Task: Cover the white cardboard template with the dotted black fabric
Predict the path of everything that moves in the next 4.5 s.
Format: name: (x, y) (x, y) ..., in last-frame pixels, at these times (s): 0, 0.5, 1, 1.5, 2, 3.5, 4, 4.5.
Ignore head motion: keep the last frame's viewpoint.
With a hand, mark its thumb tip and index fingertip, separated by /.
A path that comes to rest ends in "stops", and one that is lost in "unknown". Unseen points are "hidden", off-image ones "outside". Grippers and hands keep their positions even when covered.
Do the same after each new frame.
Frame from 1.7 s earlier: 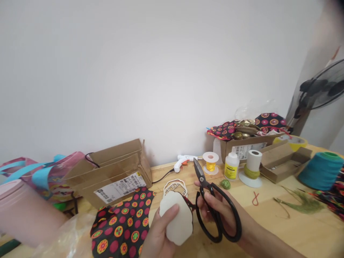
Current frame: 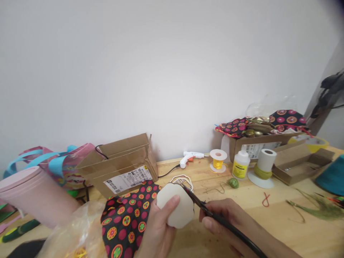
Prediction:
black-handled scissors: (216, 217) (215, 216) (213, 217) (213, 218) (220, 201) (279, 217) (284, 225) outside
white cardboard template with dotted fabric face: (176, 206) (179, 208) (178, 208) (178, 209) (176, 207) (189, 220) (201, 237) (213, 245)
left hand: (180, 193)/(173, 180) (182, 194)/(175, 181) (181, 194)/(174, 183) (180, 194)/(174, 183) (178, 194)/(172, 180) (181, 218)/(204, 220) (196, 235)/(214, 247) unknown
right hand: (201, 220)/(210, 231) (201, 220)/(214, 230) (200, 225)/(212, 230) (200, 226)/(210, 231) (206, 195)/(210, 210) (276, 220)/(254, 202) (297, 236)/(266, 219) (229, 229)/(220, 234)

